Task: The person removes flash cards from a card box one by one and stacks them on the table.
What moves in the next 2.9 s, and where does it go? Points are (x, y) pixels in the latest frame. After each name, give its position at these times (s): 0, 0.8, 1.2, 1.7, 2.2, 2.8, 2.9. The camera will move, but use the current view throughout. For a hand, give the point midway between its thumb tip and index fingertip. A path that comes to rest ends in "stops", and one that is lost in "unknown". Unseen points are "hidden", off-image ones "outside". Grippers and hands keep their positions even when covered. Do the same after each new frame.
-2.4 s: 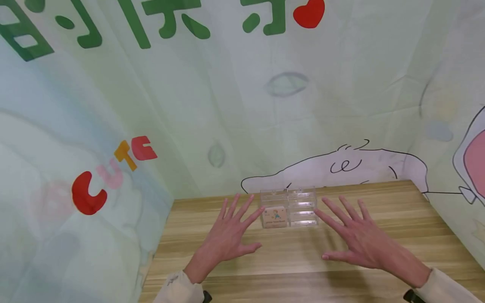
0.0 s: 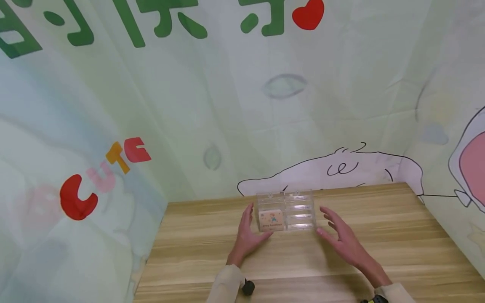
right hand: (309, 216) (299, 217) (285, 215) (274, 213) (272, 214) stops

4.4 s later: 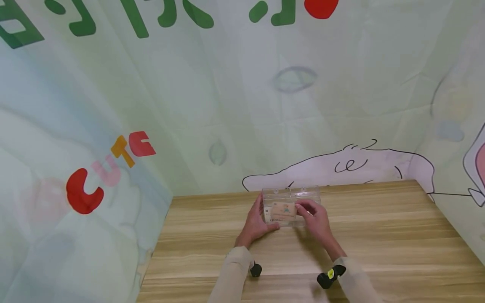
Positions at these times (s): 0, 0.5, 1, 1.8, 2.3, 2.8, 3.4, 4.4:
orange 'play football' flash card: (283, 211) (298, 220) (306, 235) (314, 248) (315, 249) (316, 249) (311, 252) (311, 252)
right hand: (286, 204) (298, 209) (306, 220) (310, 233) (311, 235) (312, 237) (308, 232) (278, 212)

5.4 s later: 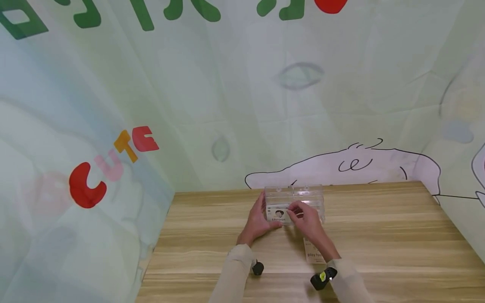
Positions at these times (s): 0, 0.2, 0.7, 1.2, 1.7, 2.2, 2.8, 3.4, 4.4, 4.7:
cream 'throat' flash card: (279, 215) (279, 216) (279, 216) (282, 212) (290, 215) (304, 227) (316, 243) (318, 248) stops
right hand: (278, 210) (278, 210) (278, 209) (282, 204) (289, 204) (302, 213) (314, 226) (316, 231) stops

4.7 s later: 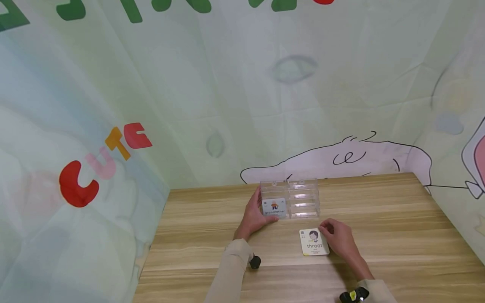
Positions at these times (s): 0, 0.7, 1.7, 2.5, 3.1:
right hand: (309, 227) (309, 227) (309, 226) (288, 209) (275, 205)

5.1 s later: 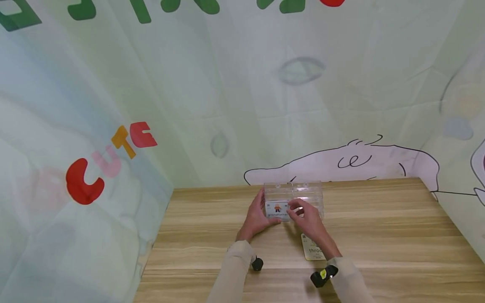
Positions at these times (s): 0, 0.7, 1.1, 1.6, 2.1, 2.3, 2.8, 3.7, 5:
light blue 'grandfather' flash card: (277, 211) (277, 212) (277, 212) (278, 212) (281, 208) (286, 208) (299, 216) (313, 234) (316, 245)
right hand: (278, 207) (278, 207) (278, 206) (277, 205) (282, 201) (286, 199) (299, 203) (312, 219) (314, 230)

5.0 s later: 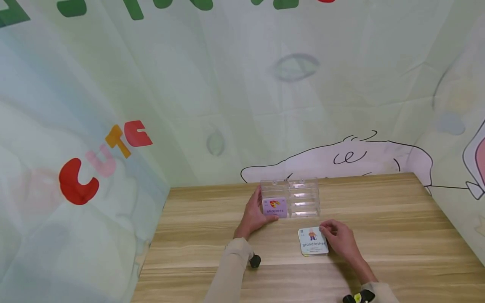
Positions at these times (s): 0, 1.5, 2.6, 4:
right hand: (311, 226) (311, 229) (308, 218) (276, 203)

